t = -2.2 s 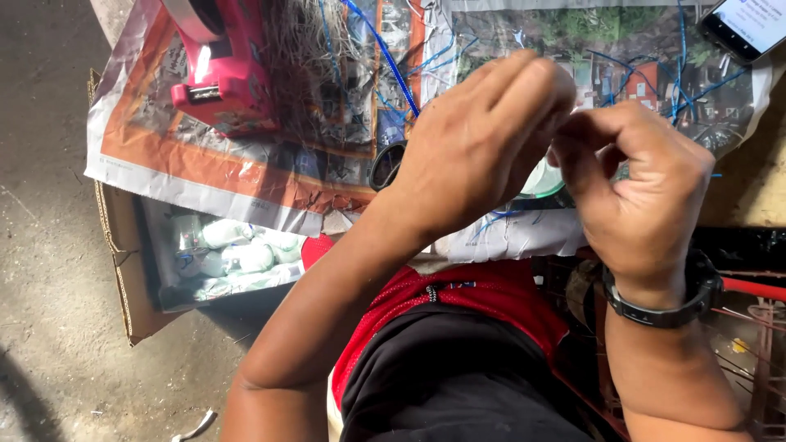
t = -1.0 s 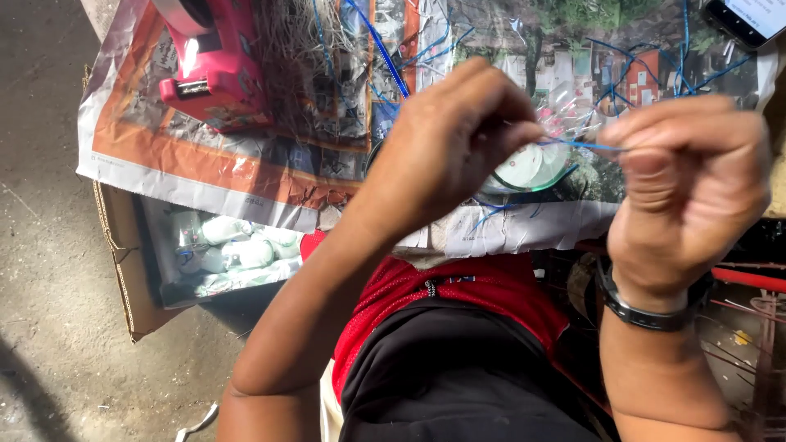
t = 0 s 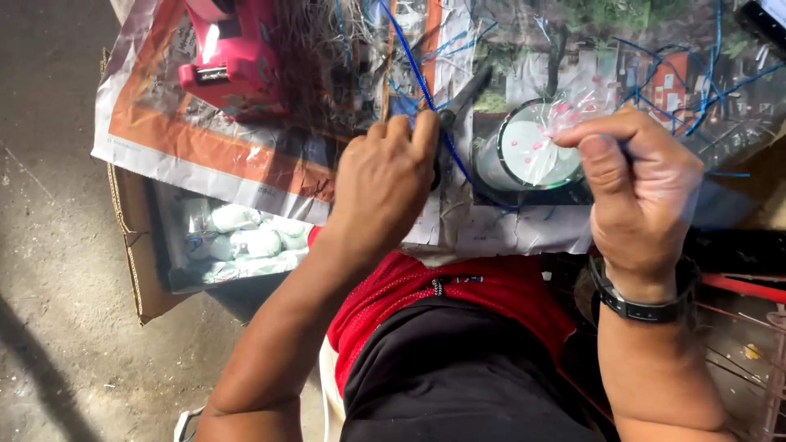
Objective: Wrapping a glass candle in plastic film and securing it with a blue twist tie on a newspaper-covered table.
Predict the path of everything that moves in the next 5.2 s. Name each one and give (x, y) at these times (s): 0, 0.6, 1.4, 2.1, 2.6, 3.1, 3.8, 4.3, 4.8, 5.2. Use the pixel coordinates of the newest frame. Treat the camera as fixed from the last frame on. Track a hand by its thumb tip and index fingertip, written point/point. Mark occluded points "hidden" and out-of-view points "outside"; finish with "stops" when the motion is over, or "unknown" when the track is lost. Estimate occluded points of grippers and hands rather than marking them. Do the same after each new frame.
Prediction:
glass candle in pink-dotted plastic film: (533, 147) (533, 147) (533, 147) (533, 147) (533, 147) (533, 147) (533, 147) (533, 147) (562, 161) (562, 161)
black-handled scissors: (442, 123) (512, 253) (522, 231) (399, 174) (388, 186) stops
long shiny blue ribbon: (425, 91) (425, 91) (425, 91) (445, 110) (426, 123) (384, 71) (411, 104) (399, 92) (404, 92) (408, 95)
thin blue twist tie: hidden (621, 153) (636, 170) (726, 179) stops
left hand: (421, 153)/(423, 124) (483, 317)/(514, 263) (497, 294)/(522, 254) (386, 196)/(378, 190) (582, 246)/(585, 210) (532, 80)/(524, 85) (564, 174)/(558, 174) (564, 131)/(554, 132) (578, 130)/(562, 123) (567, 124)/(560, 130)
right hand: (591, 134)/(574, 145) (705, 138)/(659, 163) (722, 151)/(680, 186) (534, 214)/(534, 211) (596, 246)/(598, 239) (622, 115)/(628, 126) (660, 187)/(682, 132) (574, 124)/(576, 116) (595, 118)/(593, 118) (590, 133)/(599, 123)

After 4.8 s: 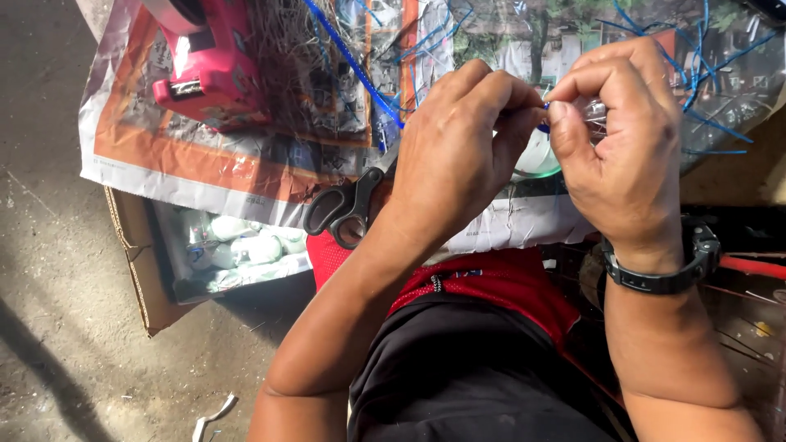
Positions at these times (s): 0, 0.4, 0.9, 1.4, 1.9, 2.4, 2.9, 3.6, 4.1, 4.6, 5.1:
glass candle in pink-dotted plastic film: (534, 147) (536, 148) (519, 135) (501, 136) (490, 138) (499, 135) (502, 126) (499, 119) (511, 117) (507, 116) (534, 107)
black-handled scissors: (367, 184) (367, 184) (367, 184) (367, 184) (367, 184) (367, 184) (367, 184) (367, 184) (367, 184) (381, 160) (366, 207)
long shiny blue ribbon: (371, 88) (378, 92) (373, 104) (363, 114) (370, 122) (365, 142) (398, 138) (383, 136) (385, 131) (380, 160) (380, 160)
left hand: (543, 115)/(528, 108) (532, 109)/(527, 116) (494, 170)/(491, 174) (507, 182)/(492, 175) (513, 192)/(485, 202) (500, 175)/(468, 185) (534, 195)/(513, 197) (521, 182)/(494, 183) (512, 186)/(491, 186) (379, 197)/(369, 159) (342, 256)/(353, 201)
right hand: (558, 101)/(559, 101) (555, 116)/(566, 106) (570, 104)/(580, 94) (507, 126)/(527, 62) (526, 101)/(501, 74) (514, 118)/(535, 85) (531, 97)/(547, 103) (513, 107)/(542, 102) (528, 84)/(559, 86) (544, 138)/(583, 75) (564, 158)/(590, 131)

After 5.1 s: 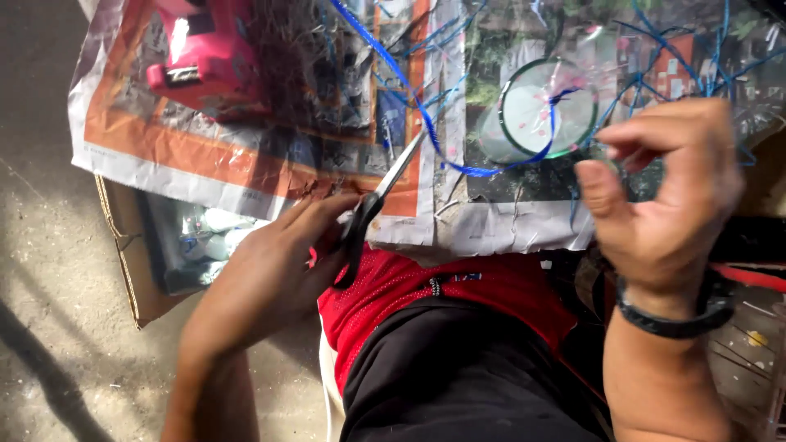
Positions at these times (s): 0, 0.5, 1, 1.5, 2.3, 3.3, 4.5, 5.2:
black-handled scissors: (371, 203) (467, 261) (527, 209) (515, 213) (494, 61) (386, 147) stops
long shiny blue ribbon: (430, 129) (468, 118) (467, 117) (420, 39) stops
left hand: (345, 253)/(359, 197) (442, 324)/(476, 272) (514, 280)/(533, 213) (484, 266)/(513, 201) (429, 93)/(430, 79) (598, 93)/(595, 91) (544, 75)/(528, 80) (545, 108)/(522, 93)
right hand: (586, 164)/(612, 137) (587, 130)/(586, 140) (600, 138)/(592, 143) (658, 108)/(658, 84) (663, 42)/(663, 33) (584, 112)/(597, 125) (598, 106)/(598, 115) (563, 103)/(589, 112)

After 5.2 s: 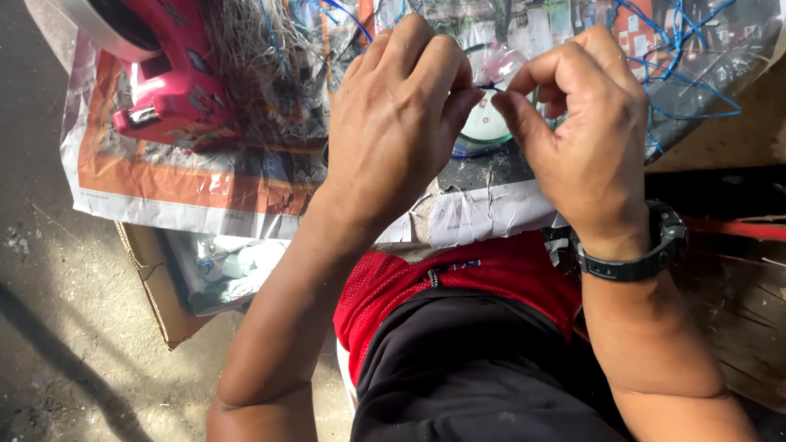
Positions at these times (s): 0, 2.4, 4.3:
left hand: (479, 94)/(446, 85) (225, 140)/(250, 133) (482, 253)/(522, 288)
right hand: (491, 87)/(523, 91) (591, 200)/(583, 172) (529, 85)/(573, 35)

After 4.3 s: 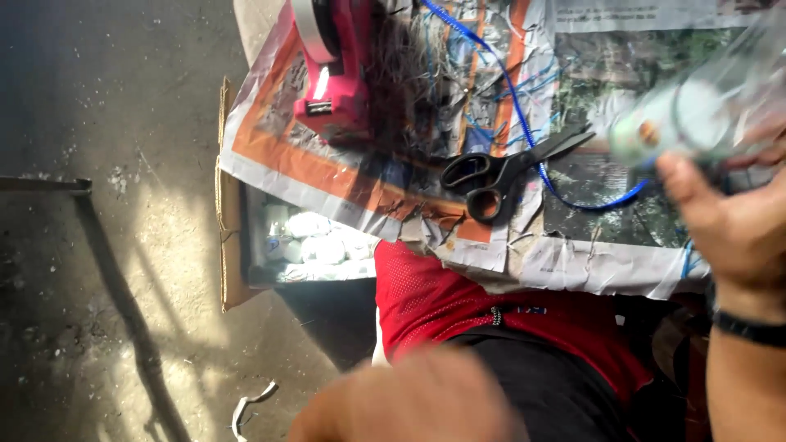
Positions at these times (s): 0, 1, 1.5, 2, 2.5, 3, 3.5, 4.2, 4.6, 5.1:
glass candle in pink-dotted plastic film: (678, 120) (645, 160) stops
left hand: (717, 239)/(746, 279) (454, 168)/(446, 177) (462, 98)/(450, 104) (464, 181)/(453, 184) (448, 116)/(443, 120) (418, 161)/(403, 158) (382, 196)/(339, 146) (599, 160)/(581, 116) (599, 76)/(587, 75) (607, 134)/(591, 70)
right hand: (678, 134)/(740, 96) (492, 216)/(493, 148) (531, 245)/(522, 224) (478, 201)/(475, 136) (539, 206)/(539, 168) unknown

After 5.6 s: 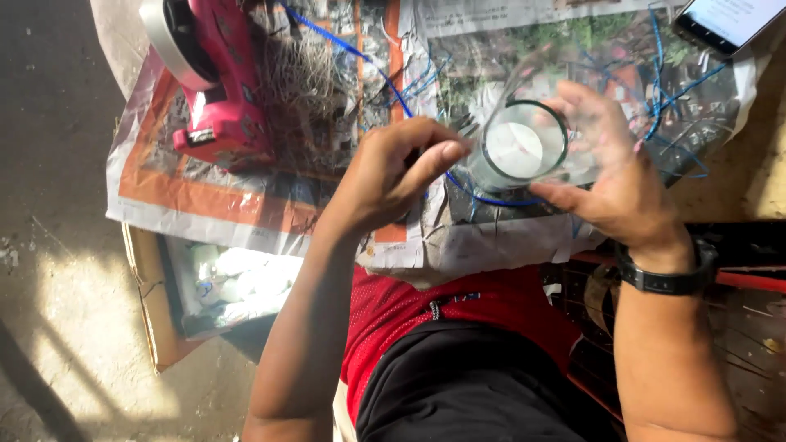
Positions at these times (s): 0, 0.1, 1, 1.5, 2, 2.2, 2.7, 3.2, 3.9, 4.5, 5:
glass candle in pink-dotted plastic film: (518, 146) (525, 146) (506, 162) (511, 164) (518, 171) (516, 174) (507, 168) (508, 167) (494, 170) (484, 171) (485, 175)
left hand: (455, 147)/(458, 145) (446, 143)/(450, 143) (515, 179)/(511, 119) (519, 146)/(482, 154) (522, 147)/(502, 149) (513, 154)/(494, 154) (496, 160)/(489, 134) (487, 160)/(495, 151) (494, 147)/(485, 141) (487, 145)/(468, 147) (483, 144)/(468, 137)
right hand: (532, 187)/(558, 92) (545, 193)/(573, 92) (528, 144)/(545, 135) (543, 150)/(551, 104) (535, 141)/(529, 124) (527, 163)/(525, 132) (522, 150)/(516, 135) (511, 151)/(515, 143) (509, 151)/(504, 137) (492, 151)/(493, 146) (488, 150)/(494, 135)

